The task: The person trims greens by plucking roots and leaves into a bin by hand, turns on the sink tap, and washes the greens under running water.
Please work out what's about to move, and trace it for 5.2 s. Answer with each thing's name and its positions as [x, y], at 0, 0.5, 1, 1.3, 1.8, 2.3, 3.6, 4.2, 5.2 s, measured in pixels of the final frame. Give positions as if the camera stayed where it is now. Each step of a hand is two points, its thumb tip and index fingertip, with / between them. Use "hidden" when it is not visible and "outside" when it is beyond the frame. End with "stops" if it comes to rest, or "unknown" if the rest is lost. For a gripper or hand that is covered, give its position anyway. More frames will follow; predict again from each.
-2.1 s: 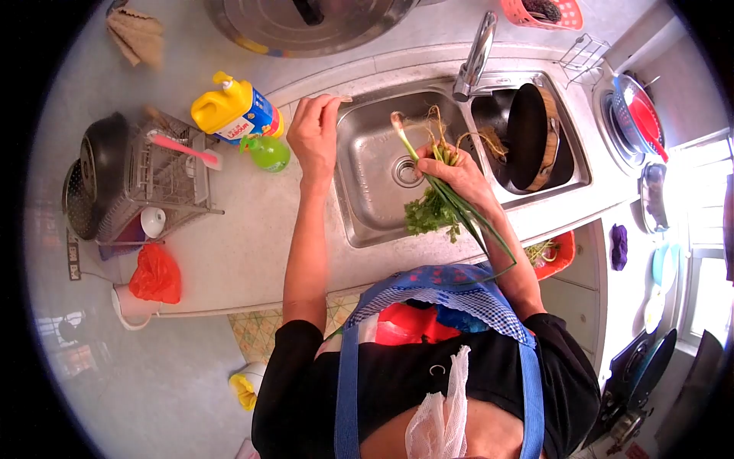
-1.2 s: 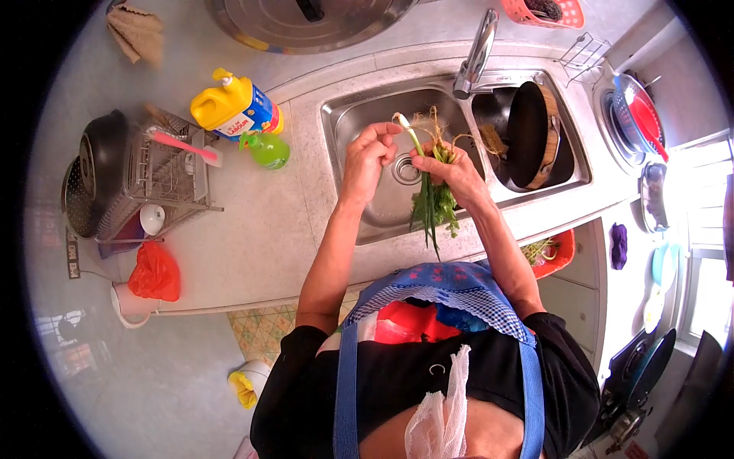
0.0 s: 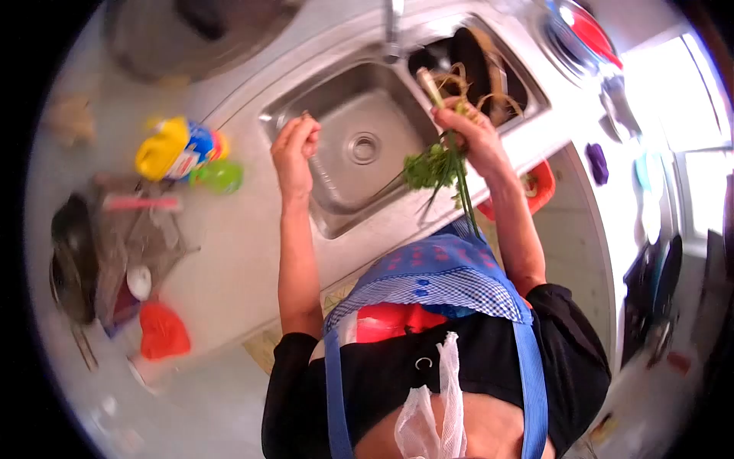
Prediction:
bunch of cilantro and green onion: [450, 143] [606, 253] [614, 253] [611, 246] [607, 240] [607, 237] [600, 229] [595, 227] [588, 223]
left hand: [308, 122]/[315, 128] [508, 168]/[512, 176] [522, 193]/[518, 194] [519, 196]/[515, 195] [540, 210]/[543, 206] [542, 207]/[544, 205] [569, 212]/[565, 220] [556, 215]/[559, 217] [539, 207]/[541, 209]
right hand: [443, 114]/[437, 114] [624, 236]/[623, 230] [631, 240]/[629, 237] [626, 230]/[624, 229] [622, 226]/[621, 226] [623, 223]/[621, 222] [610, 213]/[608, 214] [605, 210]/[604, 213] [605, 207]/[605, 209]

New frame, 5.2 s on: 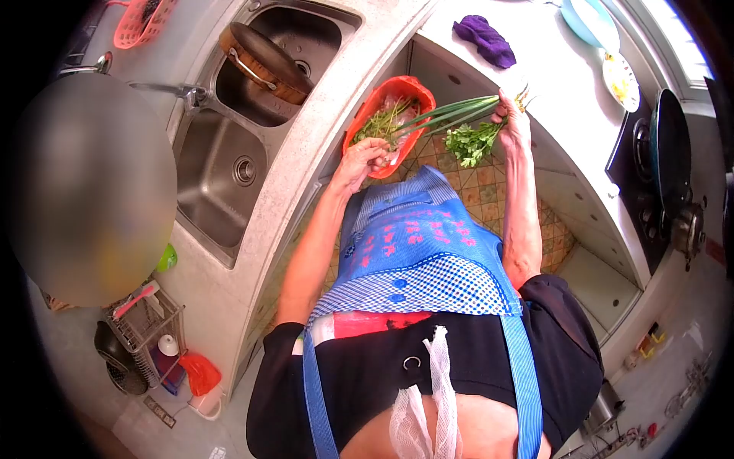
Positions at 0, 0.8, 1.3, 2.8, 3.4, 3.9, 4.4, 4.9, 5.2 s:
bunch of cilantro and green onion: [482, 126] [425, 95] [153, 227] hidden [174, 252] [321, 197] [353, 198] [356, 199] [359, 195]
small knife with brown handle: hidden hidden hidden hidden [274, 210] [369, 162] [371, 170] [374, 165] [397, 165]
left hand: [379, 147]/[386, 147] [338, 141]/[338, 125] [123, 230]/[126, 203] unknown
right hand: [501, 91]/[505, 94] [413, 65]/[411, 64] [131, 205]/[131, 200] unknown

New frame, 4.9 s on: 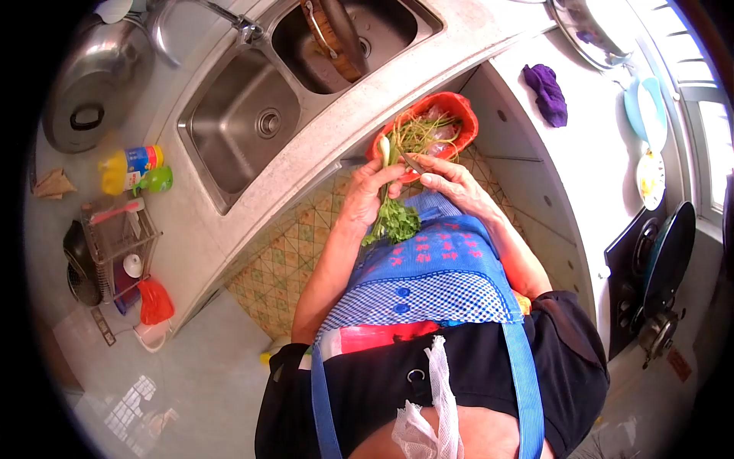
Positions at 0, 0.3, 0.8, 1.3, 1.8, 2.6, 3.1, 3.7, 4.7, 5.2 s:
small knife with brown handle: [422, 171] [439, 180] [444, 174] [433, 166] [441, 172] [441, 172] [438, 164] [434, 161] [441, 168] [441, 167]
left hand: [401, 170]/[405, 160] [396, 161]/[397, 156] [401, 158]/[403, 153] [412, 162]/[410, 151] [407, 153]/[411, 146] stops
right hand: [425, 178]/[412, 158] [428, 167]/[417, 155] [434, 162]/[421, 150] [427, 169]/[417, 149] [430, 166]/[415, 150] [435, 170]/[420, 154] [433, 165]/[422, 146] [431, 164]/[414, 144] [429, 153]/[414, 142] [427, 155]/[411, 143]

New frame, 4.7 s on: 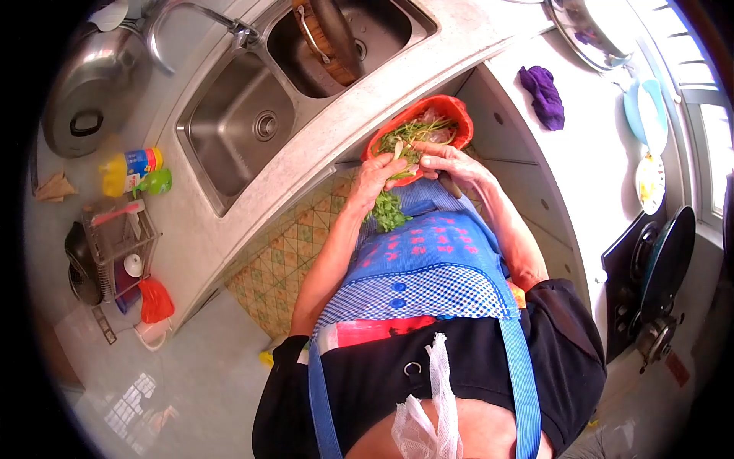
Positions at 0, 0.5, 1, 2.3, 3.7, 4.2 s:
bunch of cilantro and green onion: [389, 193] [385, 193] [383, 199] [357, 199] [388, 190] [382, 195]
small knife with brown handle: [437, 174] [437, 174] [435, 180] [423, 163] [427, 169] [445, 168]
left hand: [403, 161]/[409, 164] [403, 162]/[408, 164] [402, 167]/[405, 174] [391, 165]/[387, 159] [405, 170]/[408, 155] [383, 167]/[389, 160]

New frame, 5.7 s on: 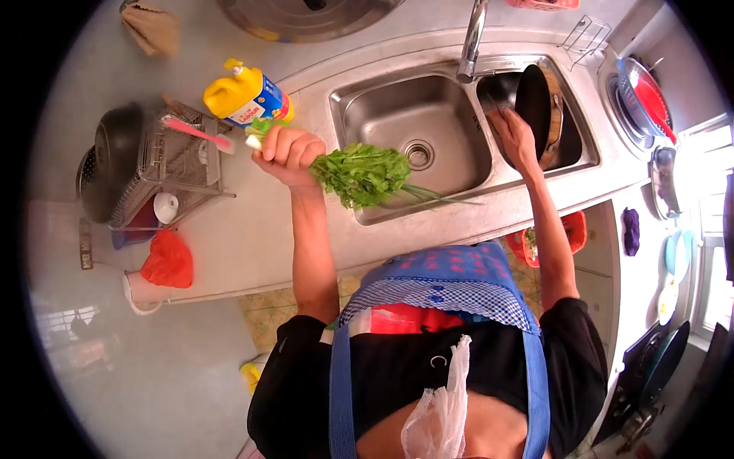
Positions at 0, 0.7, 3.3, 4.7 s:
bunch of cilantro and green onion: [338, 169] [324, 164] hidden [389, 79]
small knife with brown handle: [505, 124] [539, 98] hidden hidden
chrome gooseneck tap: [473, 40] [489, 32] [481, 16] outside
left hand: [256, 155]/[270, 161] [230, 173]/[248, 173] unknown
right hand: [498, 120]/[497, 119] [499, 68]/[500, 70] unknown

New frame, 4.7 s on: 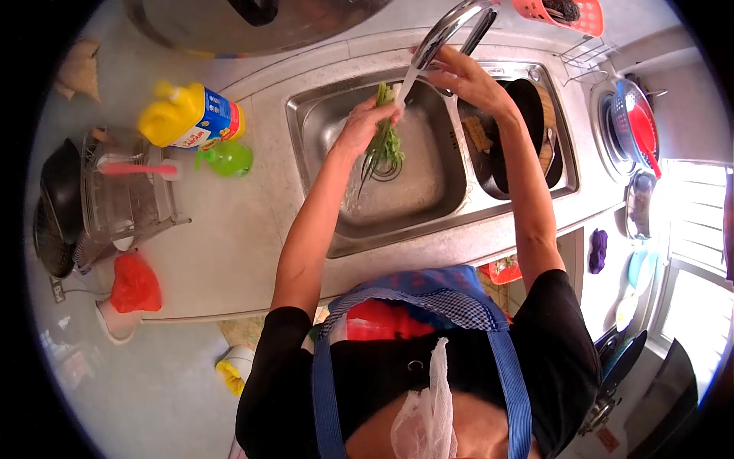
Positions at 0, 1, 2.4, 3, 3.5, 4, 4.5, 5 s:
bunch of cilantro and green onion: [385, 132] [377, 143] [405, 141] [402, 138] [416, 114] [419, 127] [432, 107] [438, 105]
left hand: [394, 105]/[401, 105] [381, 120]/[391, 118] [425, 117]/[431, 115] [411, 110]/[419, 113] [418, 94]/[419, 96] [414, 100]/[411, 107] [392, 113]/[398, 105] [377, 105]/[386, 94]
right hand: [433, 68]/[427, 53] [452, 93]/[460, 91] [416, 102]/[404, 102] [414, 96]/[393, 104] [430, 79]/[416, 80] [422, 93]/[408, 92] [453, 78]/[443, 83] [468, 76]/[457, 77]

